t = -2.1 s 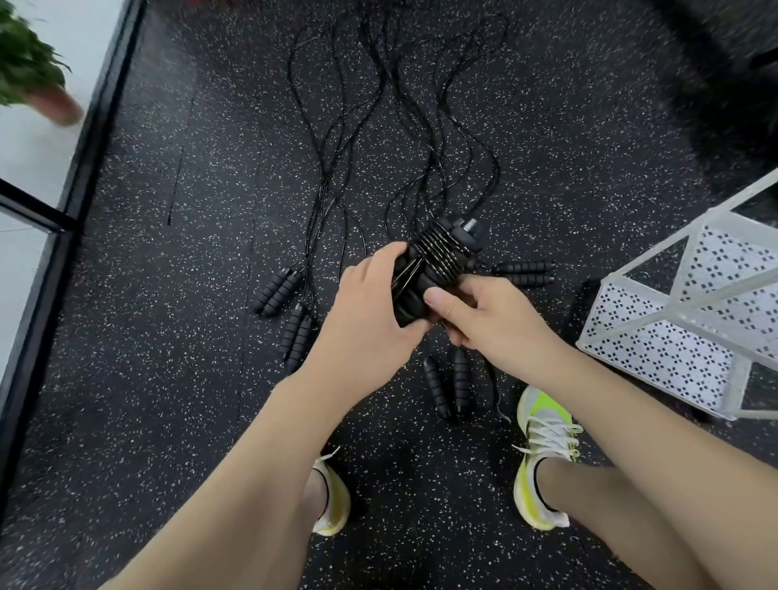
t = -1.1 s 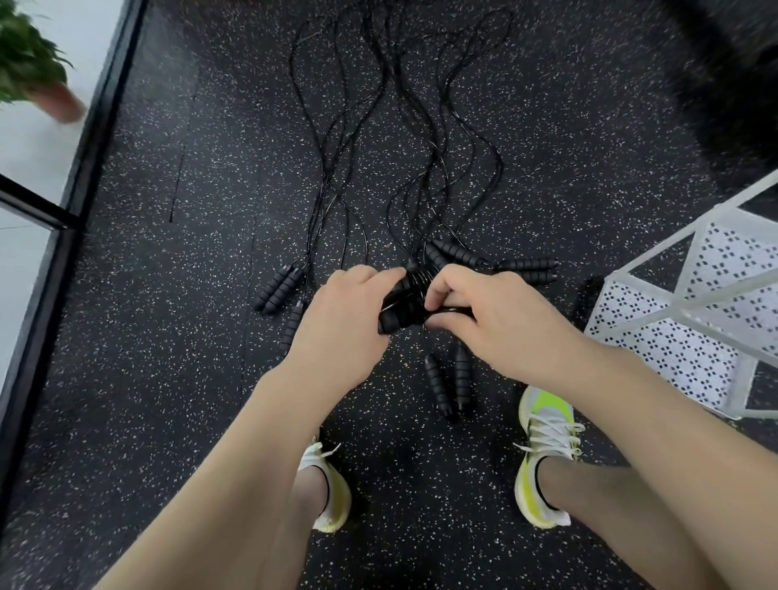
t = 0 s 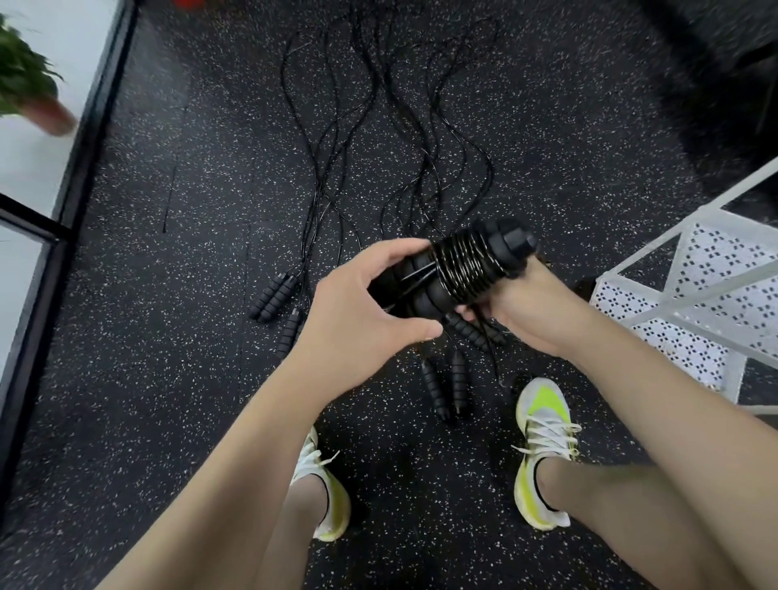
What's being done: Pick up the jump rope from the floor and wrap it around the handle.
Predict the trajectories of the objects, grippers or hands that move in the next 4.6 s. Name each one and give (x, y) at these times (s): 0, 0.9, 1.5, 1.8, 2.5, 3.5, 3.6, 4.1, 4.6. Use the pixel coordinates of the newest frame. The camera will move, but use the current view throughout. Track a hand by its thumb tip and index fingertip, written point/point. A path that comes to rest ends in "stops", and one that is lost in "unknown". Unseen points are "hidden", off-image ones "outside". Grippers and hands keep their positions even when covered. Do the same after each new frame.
black jump rope with foam handles: (459, 268) (410, 267) (462, 345) (482, 339) (426, 253) (402, 239) (399, 235) (426, 239) (431, 240)
left hand: (436, 334)/(430, 248) (385, 311)/(381, 252) (417, 372)/(445, 301) (431, 378)/(452, 289) (421, 308)/(389, 238) (398, 283)/(387, 248) (396, 280)/(380, 244) (426, 290)/(416, 248) (438, 292)/(426, 255)
right hand: (456, 290)/(450, 295) (429, 306)/(415, 291) (452, 298)/(450, 291) (468, 288)/(464, 283) (432, 304)/(426, 320) (441, 324)/(415, 301) (454, 300)/(422, 289) (440, 269)/(438, 275) (430, 274)/(444, 270)

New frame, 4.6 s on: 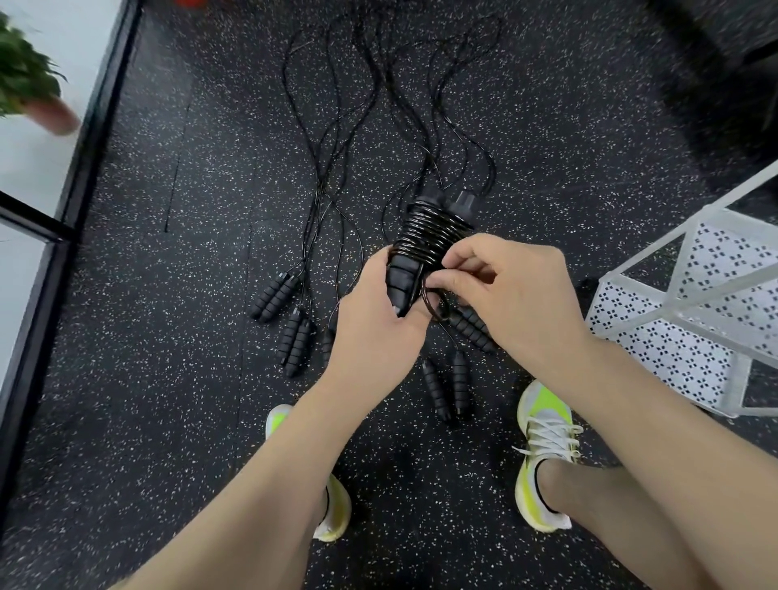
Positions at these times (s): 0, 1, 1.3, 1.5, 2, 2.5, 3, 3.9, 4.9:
black jump rope with foam handles: (429, 241) (441, 262) (435, 255) (438, 253) (441, 249) (432, 251) (442, 257) (435, 252) (433, 259)
left hand: (436, 293)/(425, 256) (444, 314)/(441, 274) (437, 305)/(428, 265) (441, 305)/(434, 270) (430, 313)/(437, 263) (435, 306)/(427, 257) (448, 325)/(445, 262) (422, 278)/(432, 257) (420, 277)/(428, 257)
right hand: (428, 275)/(443, 271) (438, 297)/(454, 295) (443, 287)/(443, 285) (438, 285)/(445, 283) (451, 275)/(468, 278) (435, 285)/(450, 281) (451, 282)/(469, 279) (447, 296)/(448, 289) (445, 277)/(435, 278)

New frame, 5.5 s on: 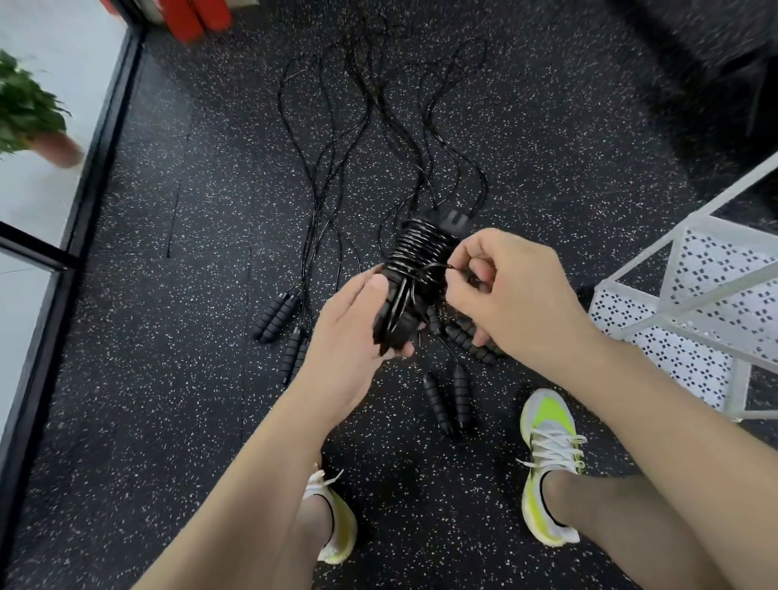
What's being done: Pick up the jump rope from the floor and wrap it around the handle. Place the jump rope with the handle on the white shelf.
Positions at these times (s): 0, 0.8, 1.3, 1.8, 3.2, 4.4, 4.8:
black jump rope with foam handles: (417, 265) (415, 286) (415, 285) (413, 290) outside hidden hidden
left hand: (384, 280)/(409, 273) (416, 308)/(414, 289) (416, 308)/(417, 291) (419, 314)/(414, 295) unknown
right hand: (451, 272)/(457, 278) (440, 272)/(440, 275) (435, 284)/(440, 287) (433, 279)/(435, 278) unknown

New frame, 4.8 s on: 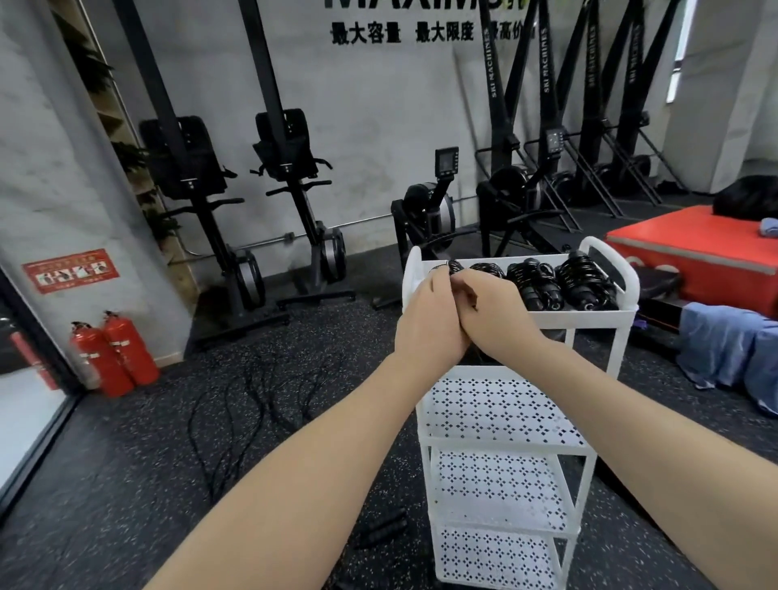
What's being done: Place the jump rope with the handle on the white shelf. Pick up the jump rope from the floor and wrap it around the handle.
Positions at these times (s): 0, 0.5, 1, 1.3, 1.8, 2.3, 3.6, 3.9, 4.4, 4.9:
black jump rope with foam handles: hidden hidden (268, 587) (268, 587) (268, 587) (280, 579) (253, 538) (225, 534) (210, 553) (209, 514)
left hand: (461, 312)/(450, 277) (283, 497)/(267, 436) outside outside outside outside (255, 556)/(257, 553) (230, 553)/(229, 547) (217, 584)/(231, 562) (221, 549)/(230, 520)
right hand: (463, 295)/(443, 291) (270, 488)/(254, 485) outside outside outside outside/(306, 587) (263, 561)/(265, 560) (240, 560)/(230, 556) (236, 566)/(230, 564) (214, 525)/(230, 511)

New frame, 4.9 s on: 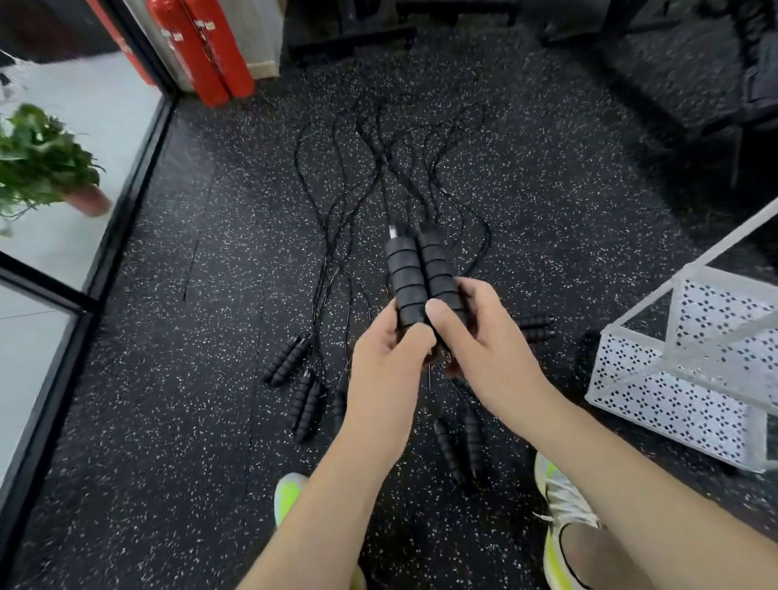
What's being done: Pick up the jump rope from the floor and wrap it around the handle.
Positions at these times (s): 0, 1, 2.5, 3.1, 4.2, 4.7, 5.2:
black jump rope with foam handles: (423, 283) (397, 318) (341, 329) (296, 323) (432, 383) (420, 360) (400, 329)
left hand: (430, 336)/(445, 299) (417, 319)/(435, 293) (368, 300)/(377, 313) (327, 296)/(319, 283) (437, 408)/(429, 346) (411, 396)/(403, 356) (420, 360)/(391, 353)
right hand: (430, 304)/(439, 284) (412, 350)/(410, 317) (399, 336)/(391, 299) (376, 357)/(356, 363) (435, 332)/(463, 364) (456, 326)/(482, 363) (437, 329)/(422, 354)

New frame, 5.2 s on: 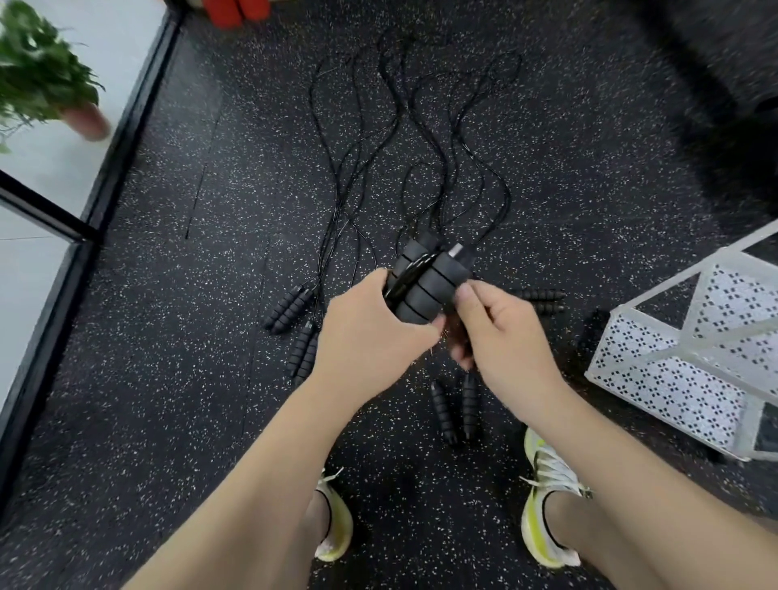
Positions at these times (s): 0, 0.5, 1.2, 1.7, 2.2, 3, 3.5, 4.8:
black jump rope with foam handles: (424, 282) (414, 309) (469, 361) (462, 299) (413, 285) (459, 363) (471, 343) (434, 343)
left hand: (439, 318)/(409, 308) (387, 325)/(388, 299) (435, 374)/(447, 347) (457, 332)/(451, 288) (389, 306)/(383, 280) (421, 369)/(432, 339) (444, 371)/(468, 317) (430, 354)/(428, 321)
right hand: (461, 287)/(442, 312) (441, 336)/(423, 325) (490, 320)/(484, 315) (484, 300)/(467, 308) (436, 336)/(430, 331) (464, 337)/(467, 328) (486, 297)/(471, 299) (452, 345)/(447, 327)

